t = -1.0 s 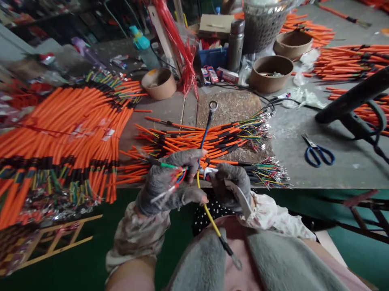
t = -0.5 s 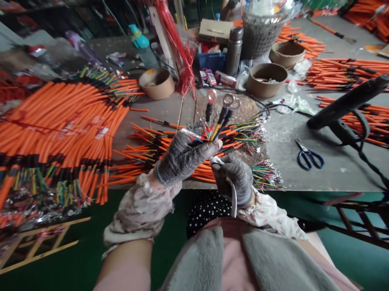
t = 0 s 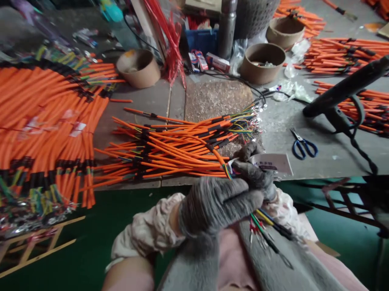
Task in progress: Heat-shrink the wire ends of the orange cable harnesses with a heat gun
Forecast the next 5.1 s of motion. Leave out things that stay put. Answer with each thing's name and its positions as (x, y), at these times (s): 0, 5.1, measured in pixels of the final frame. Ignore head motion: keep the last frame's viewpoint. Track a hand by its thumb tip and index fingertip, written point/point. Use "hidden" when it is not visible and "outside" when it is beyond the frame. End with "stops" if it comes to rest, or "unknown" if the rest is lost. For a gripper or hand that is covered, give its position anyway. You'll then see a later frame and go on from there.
orange cable harness: (218, 156) (201, 153)
left hand: (243, 201)/(258, 199) (224, 192)/(230, 191)

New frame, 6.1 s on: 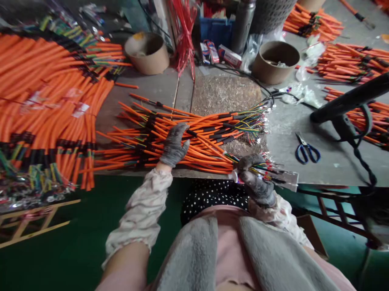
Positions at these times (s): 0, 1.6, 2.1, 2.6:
white glue tube: (267, 177) (257, 153) (248, 146) (235, 137)
orange cable harness: hidden (210, 122) (211, 94) (217, 125)
left hand: (191, 139)/(192, 128) (236, 123)/(237, 118) (222, 72)/(219, 92) (233, 135)/(231, 130)
right hand: (241, 176)/(243, 167) (243, 146)/(243, 145) unknown

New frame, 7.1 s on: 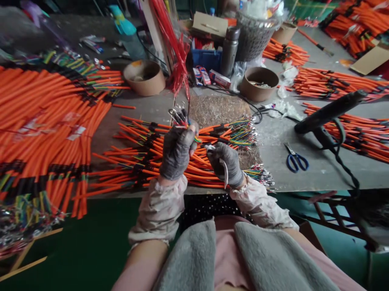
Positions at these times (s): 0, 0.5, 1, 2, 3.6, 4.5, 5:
white glue tube: (222, 164) (214, 163) (221, 164) (240, 164) (264, 155) (249, 176) (238, 191)
orange cable harness: (194, 141) (194, 138) (211, 158) (187, 153) hidden hidden hidden
left hand: (196, 126)/(197, 138) (192, 114)/(198, 134) (243, 199)/(250, 194) (190, 146)/(192, 146) unknown
right hand: (207, 153)/(212, 158) (204, 147)/(201, 152) unknown

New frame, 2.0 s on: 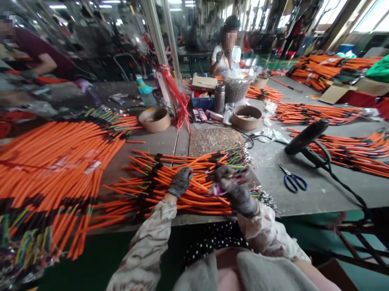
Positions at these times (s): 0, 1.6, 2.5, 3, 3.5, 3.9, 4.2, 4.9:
white glue tube: (231, 184) (259, 176) (246, 197) (236, 212) (236, 212) (236, 226) (243, 229) (239, 224)
right hand: (219, 185)/(217, 181) (255, 173)/(241, 177) unknown

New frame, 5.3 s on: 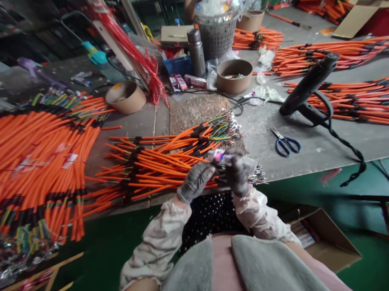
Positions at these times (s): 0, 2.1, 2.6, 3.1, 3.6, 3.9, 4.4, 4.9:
white glue tube: (231, 160) (227, 165) (200, 174) (200, 172) (208, 151) (204, 160) (201, 161) (217, 150)
orange cable harness: hidden (186, 146) (183, 149) (179, 153) (174, 158) (171, 153) (172, 143) (189, 161)
left hand: (211, 162)/(214, 166) (188, 153)/(193, 147) unknown
right hand: (228, 160)/(225, 153) (212, 161)/(208, 152) (200, 167)/(191, 157) (198, 164)/(190, 154) (189, 151)/(194, 154) (187, 159)/(190, 157) (189, 157)/(186, 156) (201, 152)/(209, 155)

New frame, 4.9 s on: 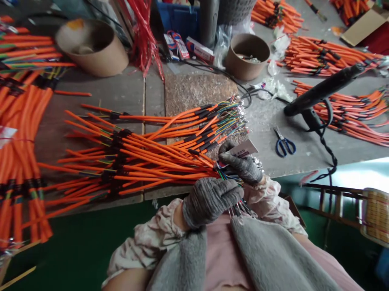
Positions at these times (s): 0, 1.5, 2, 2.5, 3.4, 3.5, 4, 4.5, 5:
white glue tube: (240, 152) hidden hidden hidden (241, 163) (234, 163) (224, 162) (223, 162) (252, 155)
orange cable harness: hidden (206, 139) (212, 146) (217, 158) (204, 150) (203, 150) (204, 144) (203, 145) (209, 160)
left hand: (233, 199)/(244, 194) (224, 139)/(222, 139) (232, 146)/(224, 147) (236, 155)/(236, 155) (213, 161)/(212, 133) (213, 160)/(212, 134) (224, 134)/(215, 135) (230, 121)/(222, 126) (249, 203)/(255, 196)

